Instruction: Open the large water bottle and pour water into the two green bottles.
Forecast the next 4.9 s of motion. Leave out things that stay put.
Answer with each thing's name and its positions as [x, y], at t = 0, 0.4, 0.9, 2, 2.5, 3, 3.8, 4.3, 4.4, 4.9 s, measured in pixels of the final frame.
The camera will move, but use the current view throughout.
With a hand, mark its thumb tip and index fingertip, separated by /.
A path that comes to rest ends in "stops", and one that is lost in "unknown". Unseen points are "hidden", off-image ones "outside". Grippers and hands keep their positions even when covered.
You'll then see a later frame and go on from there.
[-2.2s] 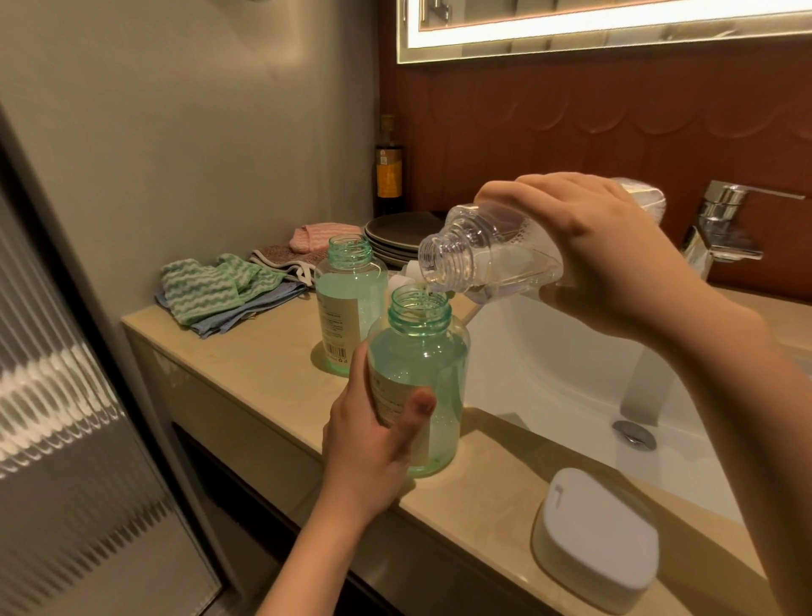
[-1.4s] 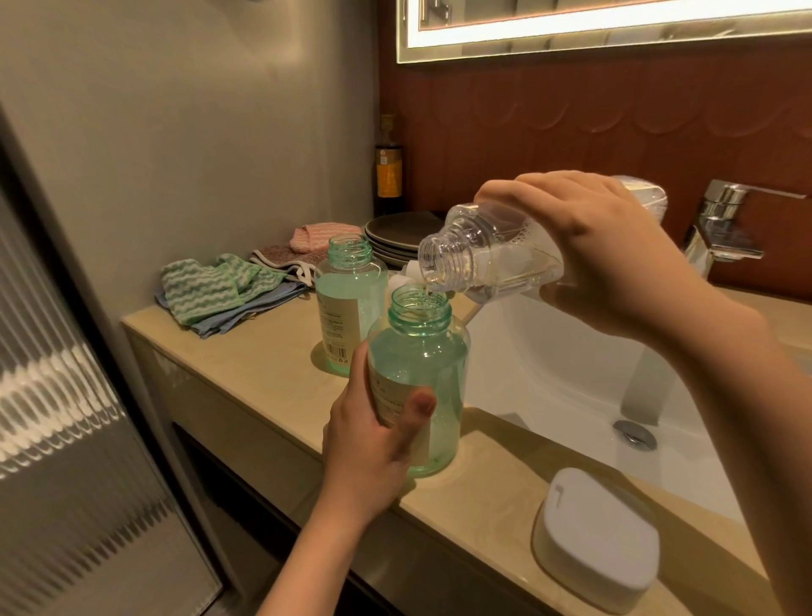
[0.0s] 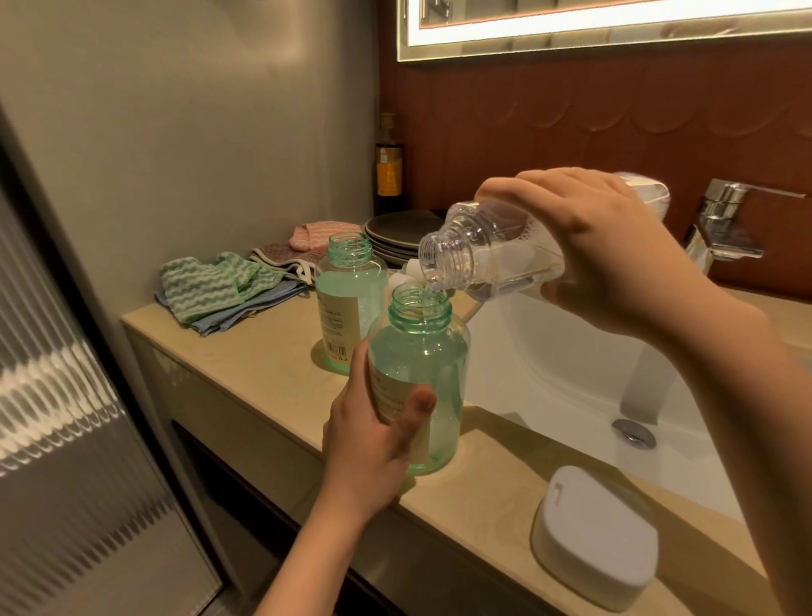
right hand: [532, 277]/[481, 192] [534, 274]/[481, 189] [534, 275]/[481, 191] [535, 270]/[480, 188] [537, 267]/[480, 185] [534, 268]/[476, 186] [538, 266]/[478, 183] stops

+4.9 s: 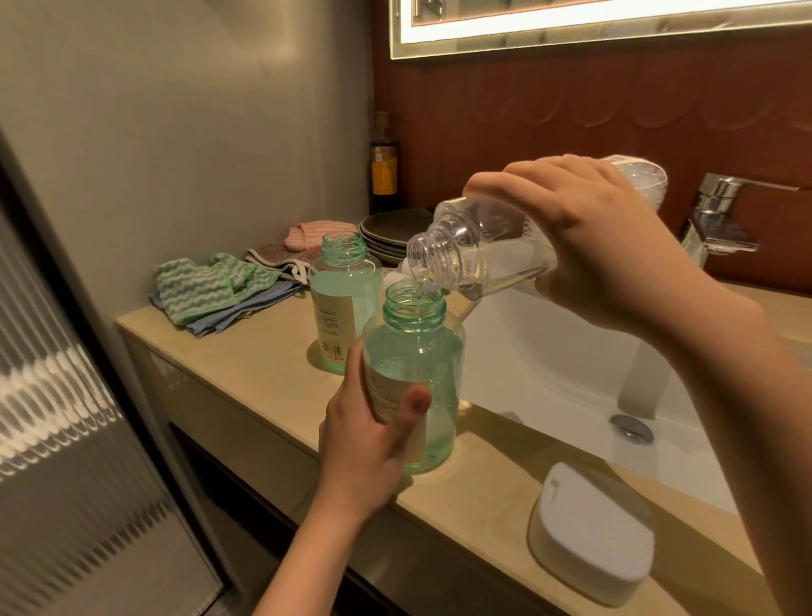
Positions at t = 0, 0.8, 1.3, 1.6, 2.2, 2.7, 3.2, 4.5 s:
large clear water bottle: [533, 229] [534, 227] [534, 223] [535, 224] [537, 221] [539, 219] [539, 218] [543, 209]
right hand: [535, 257]/[470, 182] [537, 254]/[473, 177] [544, 247]/[471, 176] [539, 248]/[471, 178] [541, 246]/[473, 178] [545, 242]/[473, 177] [545, 241]/[472, 175] [555, 224]/[471, 170]

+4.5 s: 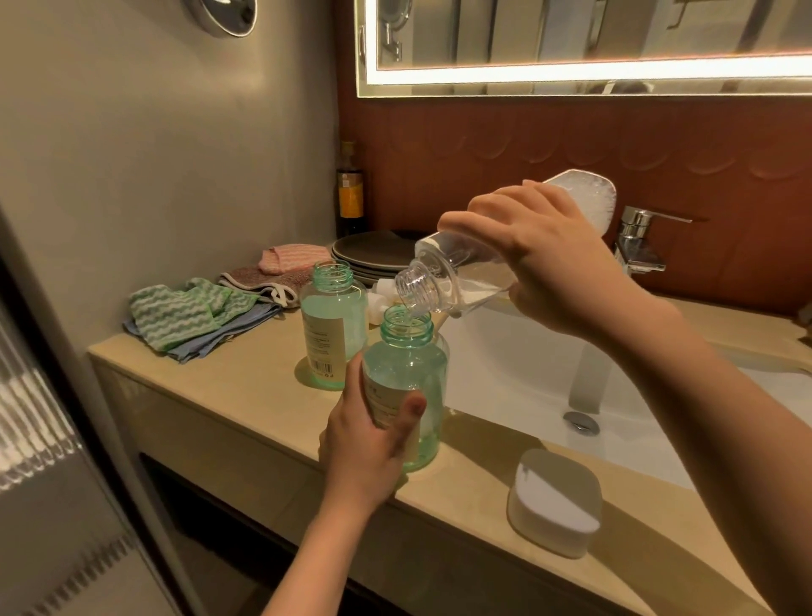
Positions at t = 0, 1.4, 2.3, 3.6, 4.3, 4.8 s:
large clear water bottle: [505, 244] [496, 194] [467, 157] [500, 303] [512, 349] [500, 369]
green bottle with label: [405, 389] [403, 388] [413, 390] [400, 389] [376, 366] [376, 372]
left hand: [425, 397]/[381, 343] [427, 398]/[382, 341] [413, 414]/[369, 392] [449, 407]/[385, 344] [429, 381]/[321, 328] [539, 445]/[444, 325]
right hand: [515, 255]/[447, 213] [468, 240]/[414, 211] [449, 219]/[381, 201] [495, 342]/[468, 254] [473, 351]/[524, 267] [464, 408]/[507, 295]

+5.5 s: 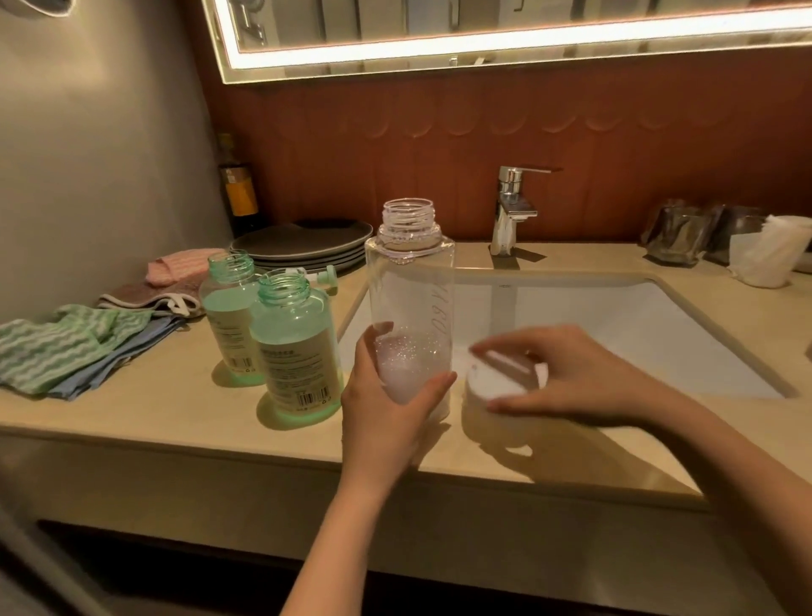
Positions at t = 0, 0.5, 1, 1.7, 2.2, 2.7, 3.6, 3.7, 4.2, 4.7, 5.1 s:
white bottle cap: [501, 382] [407, 185] [407, 215] [407, 213] [404, 215] [407, 216] [401, 220] [403, 221] [406, 221] [405, 220] [412, 221]
left hand: [454, 375]/[399, 324] [453, 382]/[399, 323] [454, 377]/[396, 321] [454, 377]/[395, 322] [458, 377]/[396, 320] [457, 377]/[397, 320] [454, 373]/[396, 320] [452, 377]/[398, 319] [453, 379]/[408, 325] [452, 381]/[407, 325] [464, 389]/[384, 315]
right hand: [475, 396]/[458, 337] [383, 166]/[376, 133] [374, 220]/[352, 173] [377, 198]/[377, 168] [384, 197]/[376, 178] [373, 210]/[371, 180] [363, 193]/[374, 188] [376, 215]/[357, 191] [373, 223]/[362, 196] [383, 219]/[371, 188] [408, 362]/[398, 275]

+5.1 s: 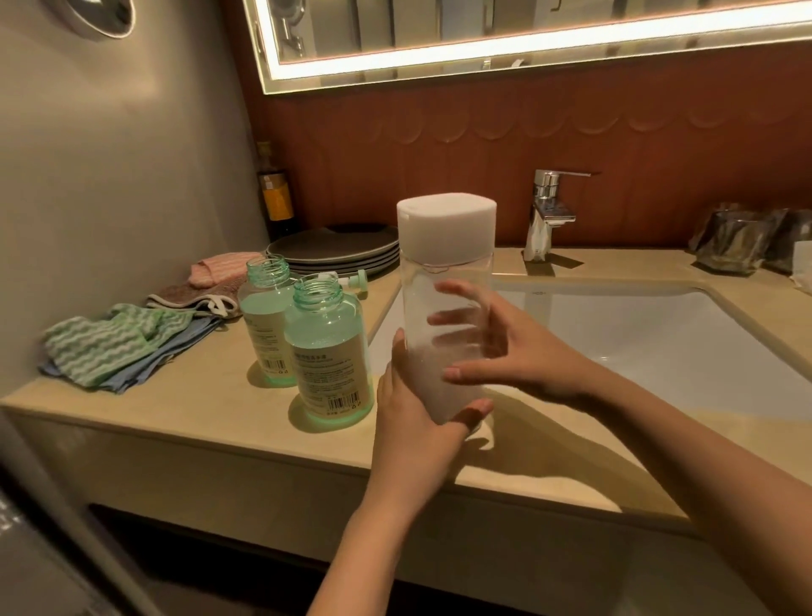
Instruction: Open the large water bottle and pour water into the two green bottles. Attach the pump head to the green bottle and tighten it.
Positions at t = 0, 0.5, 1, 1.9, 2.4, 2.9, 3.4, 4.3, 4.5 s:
large clear water bottle: [447, 330] [408, 274] [335, 239] [160, 340] [193, 330] [198, 277] [185, 278] [175, 272] [175, 272]
white bottle cap: [447, 227] [412, 181] [331, 163] [77, 317] [125, 301] [180, 203] [158, 207] [141, 188] [141, 188]
white and green pump head: hidden hidden hidden hidden hidden [327, 293] [330, 293] [393, 218] [395, 154]
left hand: [497, 400]/[415, 322] [396, 364]/[280, 320] [388, 363]/[284, 322] [107, 297]/[11, 344] [200, 298]/[143, 314] [228, 293]/[126, 217] [215, 293]/[117, 259] [376, 355]/[294, 310] [380, 359]/[313, 318]
right hand: [439, 371]/[431, 281] [386, 285]/[409, 247] [309, 259]/[334, 225] [267, 233]/[244, 241] [286, 243]/[260, 278] [337, 226]/[307, 253] [330, 312]/[327, 285] [385, 176]/[393, 161] [393, 89]/[401, 85]

